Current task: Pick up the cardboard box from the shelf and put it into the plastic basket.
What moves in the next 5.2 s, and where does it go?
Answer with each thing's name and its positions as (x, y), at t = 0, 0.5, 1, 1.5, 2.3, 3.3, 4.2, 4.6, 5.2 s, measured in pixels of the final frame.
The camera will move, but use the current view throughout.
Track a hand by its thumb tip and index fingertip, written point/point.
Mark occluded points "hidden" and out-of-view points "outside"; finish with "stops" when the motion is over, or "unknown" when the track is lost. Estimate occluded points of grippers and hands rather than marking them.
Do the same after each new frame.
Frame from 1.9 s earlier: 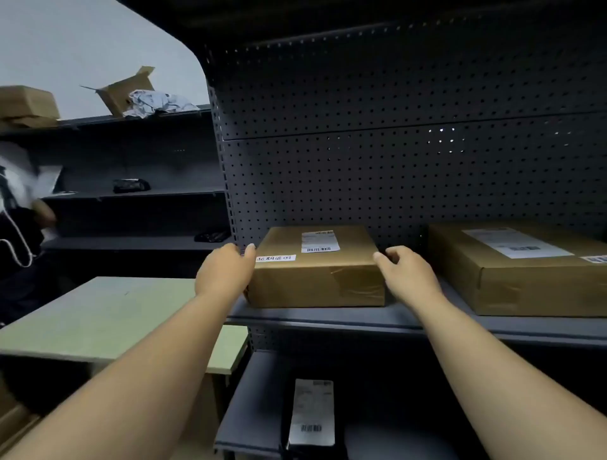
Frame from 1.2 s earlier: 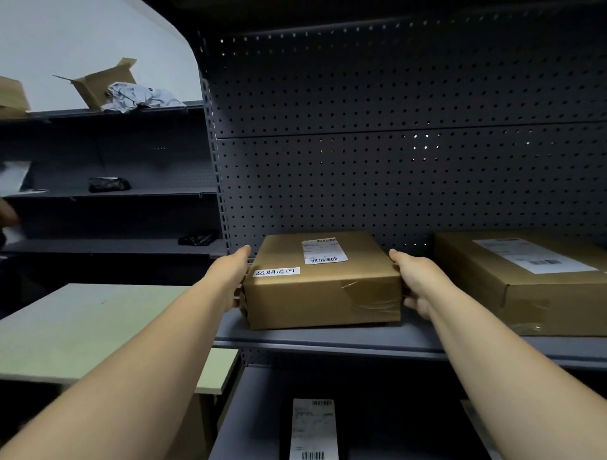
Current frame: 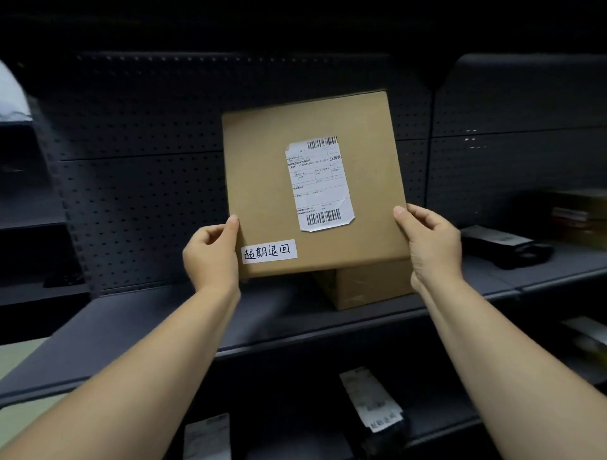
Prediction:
cardboard box with lower-left sticker: (315, 185) outside outside outside outside outside outside outside outside
left hand: (231, 214)/(233, 231) (499, 199)/(499, 201) outside outside outside outside outside outside outside
right hand: (393, 207)/(399, 203) outside outside outside outside outside outside outside outside

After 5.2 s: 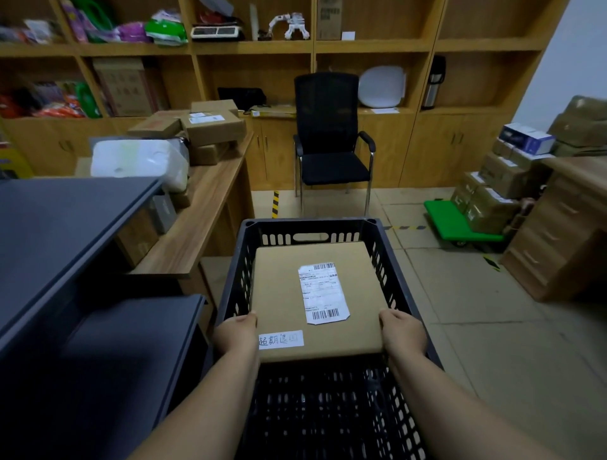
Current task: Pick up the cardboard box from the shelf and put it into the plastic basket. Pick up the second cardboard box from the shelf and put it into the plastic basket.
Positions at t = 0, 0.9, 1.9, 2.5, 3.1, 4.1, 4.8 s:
cardboard box with lower-left sticker: (318, 301) (314, 310) (311, 320) (310, 316) (304, 326) stops
left hand: (251, 309)/(257, 317) (262, 328)/(266, 331) (258, 337)/(263, 336) (257, 325)/(264, 336) (275, 287)/(276, 296) (281, 315)/(260, 321) unknown
right hand: (384, 318)/(382, 327) (370, 324)/(365, 330) (361, 333)/(353, 337) (360, 330)/(351, 333) (349, 298)/(349, 290) (354, 295)/(356, 303) unknown

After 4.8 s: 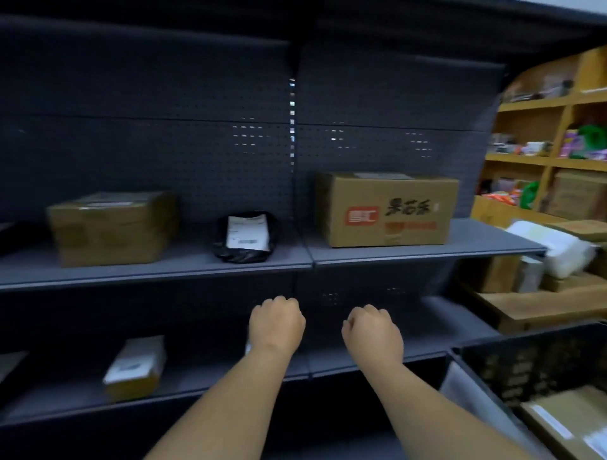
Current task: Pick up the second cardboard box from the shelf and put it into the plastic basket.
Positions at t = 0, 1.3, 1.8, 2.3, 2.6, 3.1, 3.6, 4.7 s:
left hand: (291, 309)/(288, 314) outside outside outside outside outside outside outside
right hand: (346, 314)/(350, 319) outside outside outside outside outside outside outside

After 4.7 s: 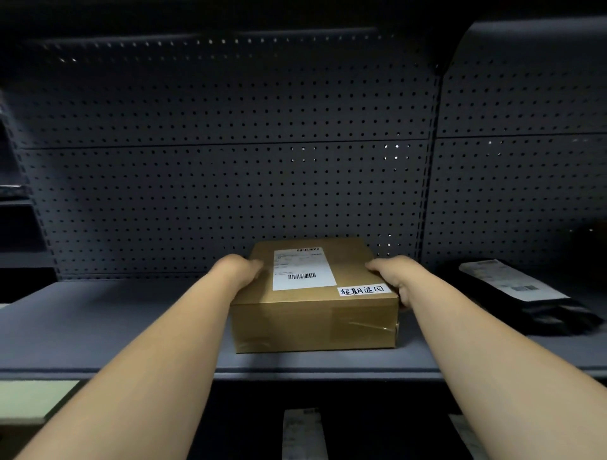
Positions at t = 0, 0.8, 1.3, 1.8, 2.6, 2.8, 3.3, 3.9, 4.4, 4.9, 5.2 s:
cardboard box with lower-right sticker: (313, 293) (293, 287) (366, 310) outside hidden hidden hidden hidden hidden hidden hidden
left hand: (261, 261)/(247, 273) (192, 287)/(189, 294) (246, 305)/(241, 310) (539, 297)/(521, 300) outside outside outside outside outside outside outside
right hand: (363, 266)/(371, 273) (375, 295)/(393, 289) (490, 340)/(512, 328) outside unknown

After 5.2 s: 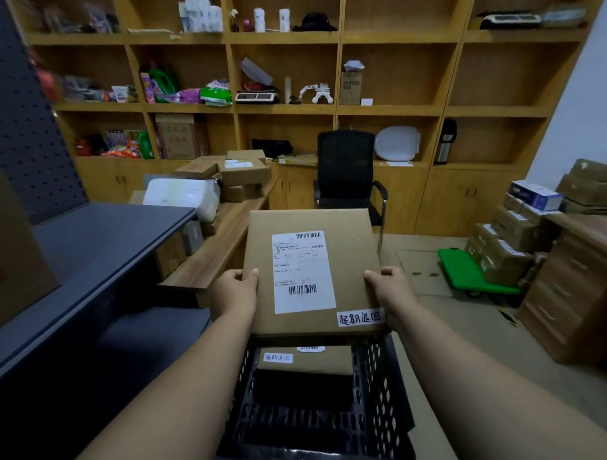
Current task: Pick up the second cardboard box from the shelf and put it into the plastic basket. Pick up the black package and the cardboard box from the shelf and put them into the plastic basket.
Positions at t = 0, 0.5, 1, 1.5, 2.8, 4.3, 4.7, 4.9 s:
cardboard box with lower-right sticker: (314, 273) (309, 290) (308, 307) (309, 317) (294, 326) (294, 326) hidden hidden
left hand: (251, 265)/(247, 272) (260, 285)/(259, 293) (263, 301)/(263, 310) (267, 311)/(267, 319) (281, 293)/(272, 294) unknown
right hand: (365, 267)/(377, 268) (354, 290)/(360, 292) (350, 310)/(353, 311) (348, 320)/(350, 324) (342, 298)/(344, 289) unknown

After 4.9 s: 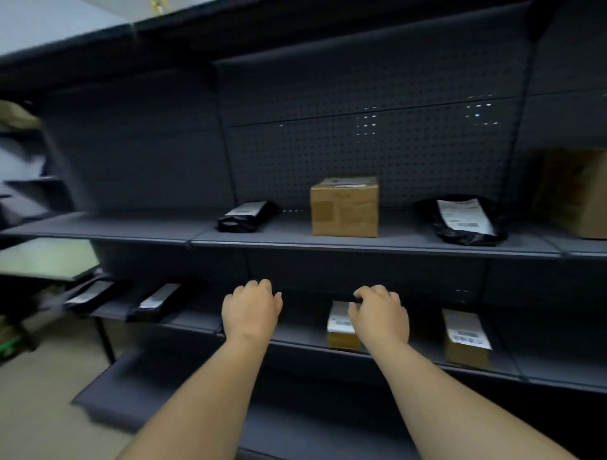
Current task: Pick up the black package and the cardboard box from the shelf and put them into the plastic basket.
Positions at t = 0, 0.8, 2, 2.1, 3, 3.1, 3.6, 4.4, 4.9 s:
black package with white label: (248, 215) (248, 215) (252, 219) (253, 221) (233, 198) (230, 196) (223, 190) (239, 209) (242, 218)
left hand: (278, 287)/(265, 295) (208, 229)/(197, 234) (231, 204)/(227, 213) (234, 204)/(232, 213) (221, 193)/(222, 193) (216, 192)/(217, 191) (211, 190)/(209, 185) (228, 200)/(230, 203) (233, 209)/(235, 212)
right hand: (352, 296)/(355, 286) (265, 226)/(269, 221) (264, 207)/(267, 214) (264, 207)/(268, 212) (248, 192)/(244, 193) (244, 191)/(244, 190) (240, 190)/(240, 187) (253, 203)/(253, 205) (256, 213)/(256, 214)

